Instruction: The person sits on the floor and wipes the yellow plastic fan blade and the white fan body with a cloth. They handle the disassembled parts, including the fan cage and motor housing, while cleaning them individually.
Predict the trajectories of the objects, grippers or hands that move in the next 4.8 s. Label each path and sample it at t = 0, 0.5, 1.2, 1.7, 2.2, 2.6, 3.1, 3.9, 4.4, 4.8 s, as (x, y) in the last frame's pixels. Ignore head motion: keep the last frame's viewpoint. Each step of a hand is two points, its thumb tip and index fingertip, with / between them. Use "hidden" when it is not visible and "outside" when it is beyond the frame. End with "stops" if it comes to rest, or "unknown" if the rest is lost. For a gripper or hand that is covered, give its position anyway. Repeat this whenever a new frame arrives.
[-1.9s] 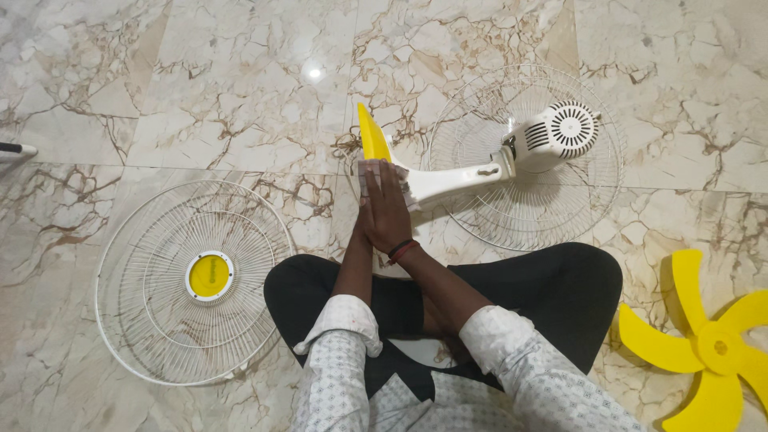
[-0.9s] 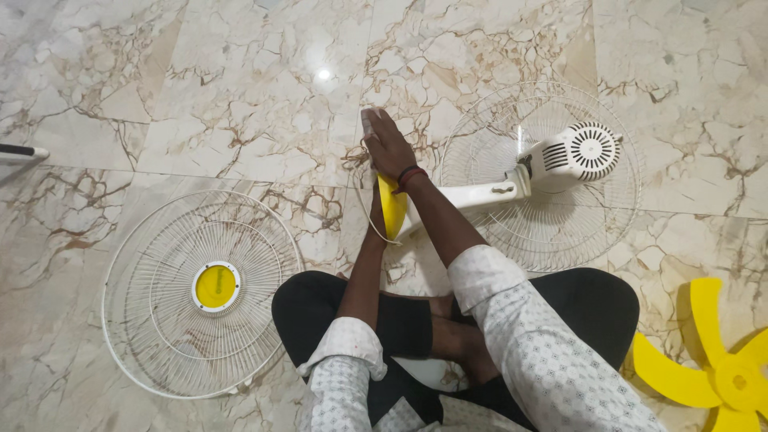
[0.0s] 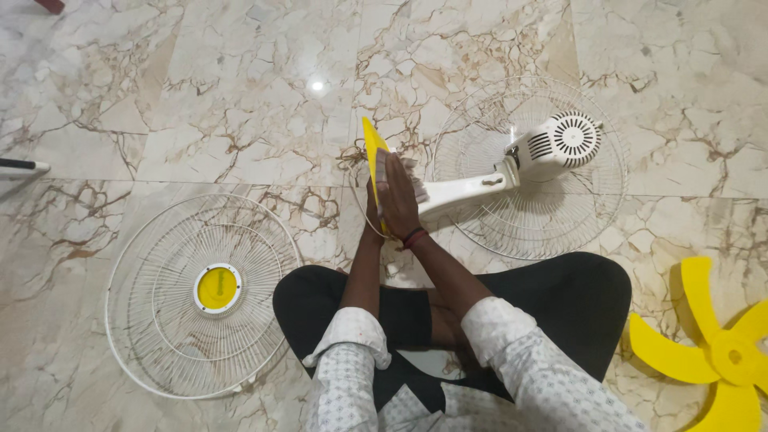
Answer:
grey checked cloth: (397, 172) (412, 184) (411, 180) (402, 164) (400, 201) (402, 187) (380, 135) (396, 157) (429, 169) (462, 184)
left hand: (374, 181)/(388, 165) (393, 201)/(384, 172) (383, 177)/(392, 167) (377, 176)/(384, 164) (380, 181)/(391, 166) (374, 178)/(386, 163) (373, 170)/(387, 161) (377, 184)/(375, 168) (376, 182)/(376, 171) (342, 162)/(353, 159)
right hand: (382, 189)/(390, 161) (391, 205)/(395, 175) (403, 169)/(404, 172) (392, 157)/(392, 155) (379, 222)/(393, 191) (380, 206)/(390, 177) (378, 139)/(377, 126) (390, 139)/(389, 159) (419, 156)/(426, 164) (447, 178)/(462, 191)

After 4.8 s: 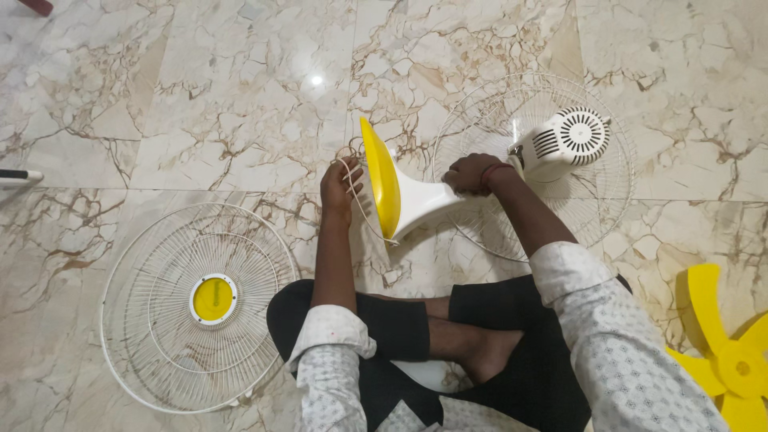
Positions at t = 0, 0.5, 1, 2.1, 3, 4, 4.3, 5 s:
white fan body with yellow base and rear cage: (511, 168) (515, 189) (521, 186) (535, 172) (523, 164) (517, 170) (518, 170) (519, 180)
grey checked cloth: (461, 184) (459, 209) (463, 205) (479, 170) (461, 182) (441, 181) (433, 177) (414, 184)
left hand: (337, 161)/(350, 158) (387, 150)/(373, 162) (390, 155)/(377, 154) (451, 173)/(422, 183) (422, 197)/(413, 197) (373, 193)/(372, 188) (392, 162)/(383, 170) (362, 175)/(348, 177)
right hand: (445, 178)/(461, 190) (460, 225)/(457, 200) (466, 218)/(460, 191) (484, 169)/(480, 151) (468, 198)/(463, 167) (443, 192)/(439, 169) (428, 190)/(420, 188) (408, 194)/(406, 166)

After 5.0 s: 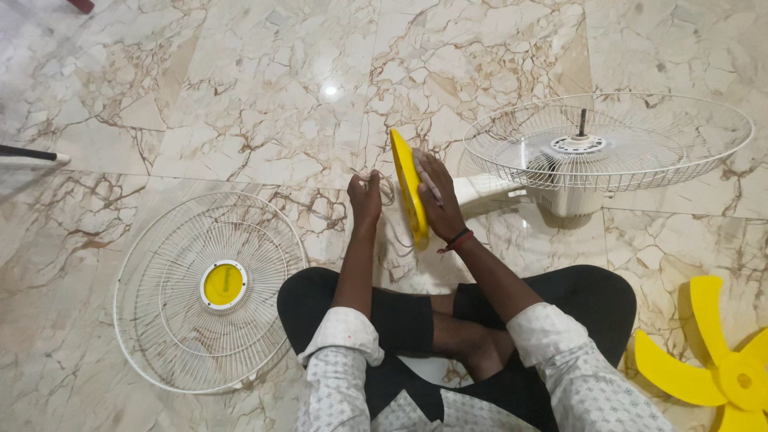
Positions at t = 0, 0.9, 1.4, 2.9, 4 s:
white fan body with yellow base and rear cage: (527, 176) (522, 174) (523, 174) (526, 172) (543, 166)
grey checked cloth: (426, 175) (413, 143) (420, 152) (446, 190) (436, 146)
left hand: (375, 170)/(360, 173) (392, 166)/(411, 158) (412, 176)/(406, 156) (432, 215)/(424, 179) (439, 235)/(434, 202)
right hand: (420, 184)/(420, 159) (408, 137)/(397, 134) (421, 158)/(412, 144) (444, 187)/(439, 165) (435, 144)/(434, 127)

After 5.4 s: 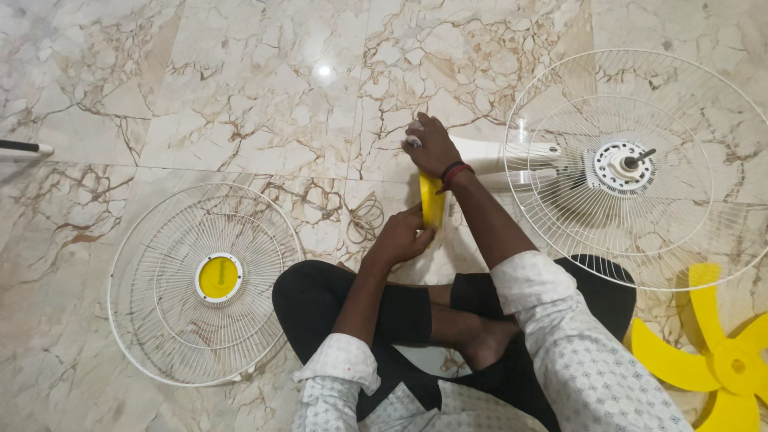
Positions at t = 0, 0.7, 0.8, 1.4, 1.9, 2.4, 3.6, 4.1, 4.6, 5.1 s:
white fan body with yellow base and rear cage: (546, 155) (542, 156) (543, 154) (540, 155) (536, 141) (538, 156) (538, 151) stops
grey checked cloth: (415, 136) (425, 118) (424, 118) (418, 135) (410, 139) (426, 156) (445, 139) (430, 129) (416, 120) (421, 131)
left hand: (434, 231)/(430, 226) (432, 239)/(430, 225) (434, 238)/(432, 222) (438, 241)/(431, 221) (432, 234)/(430, 215) (409, 152)/(416, 155) (424, 153)/(416, 159) (423, 154)/(415, 160) (424, 153)/(416, 164) (416, 151)/(414, 163)
right hand: (406, 147)/(409, 134) (411, 117)/(409, 119) (412, 118)/(409, 118) (408, 139)/(411, 119) (405, 154)/(404, 124) (420, 163)/(423, 139) (440, 141)/(442, 142) (420, 128)/(419, 131) (405, 114)/(415, 139) (412, 129)/(409, 125)

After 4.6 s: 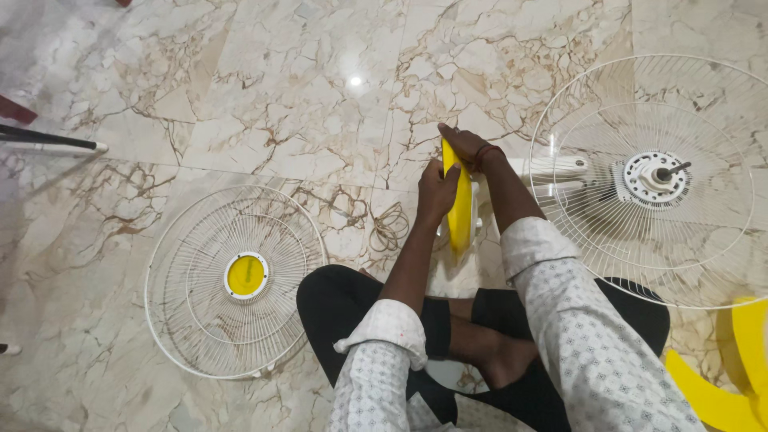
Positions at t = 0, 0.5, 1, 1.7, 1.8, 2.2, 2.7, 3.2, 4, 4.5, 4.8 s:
grey checked cloth: (451, 132) (456, 143) (454, 198) (454, 192) (454, 185) (447, 146) (441, 137) (439, 142) (445, 137) (448, 171) (451, 199)
left hand: (458, 165)/(449, 176) (449, 162)/(446, 175) (433, 160)/(445, 161) (440, 165)/(446, 171) (440, 163)/(447, 170) (441, 166)/(450, 173) (453, 169)/(453, 179) (454, 171)/(450, 186) (455, 170)/(452, 185) (432, 166)/(448, 171) (424, 163)/(447, 175)
right hand: (441, 126)/(449, 150) (448, 141)/(445, 137) (444, 212)/(448, 184) (449, 196)/(452, 170) (448, 188)/(450, 164) (440, 147)/(438, 137) (434, 131)/(431, 145) (434, 135)/(431, 149) (438, 134)/(436, 136) (449, 186)/(444, 166) (445, 222)/(446, 196)

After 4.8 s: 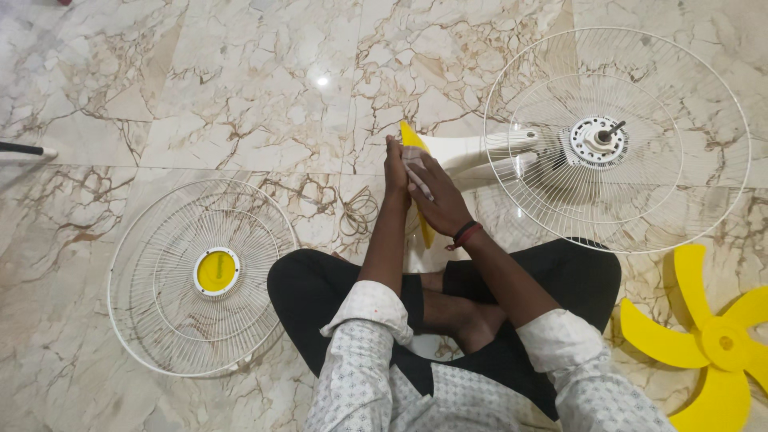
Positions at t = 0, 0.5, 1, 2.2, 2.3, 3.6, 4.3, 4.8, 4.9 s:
white fan body with yellow base and rear cage: (523, 140) (524, 141) (525, 134) (527, 124) (528, 124) (530, 136) (449, 145) stops
grey checked cloth: (415, 166) (417, 184) (408, 141) (406, 116) (408, 117) (458, 138) (581, 115) (576, 146) (571, 160)
left hand: (388, 138)/(411, 149) (404, 143)/(417, 148) (406, 152)/(417, 147) (411, 149)/(421, 151) (412, 148)/(422, 152) (407, 139)/(415, 136) (325, 138)/(337, 140) (338, 144)/(318, 129) (351, 140)/(331, 121)
right hand: (411, 187)/(410, 164) (405, 212)/(408, 183) (404, 160)/(406, 136) (404, 105)/(398, 123) (405, 106)/(402, 128) (451, 150)/(450, 136) (617, 100)/(598, 90) (549, 168)/(555, 147) (546, 183)/(550, 165)

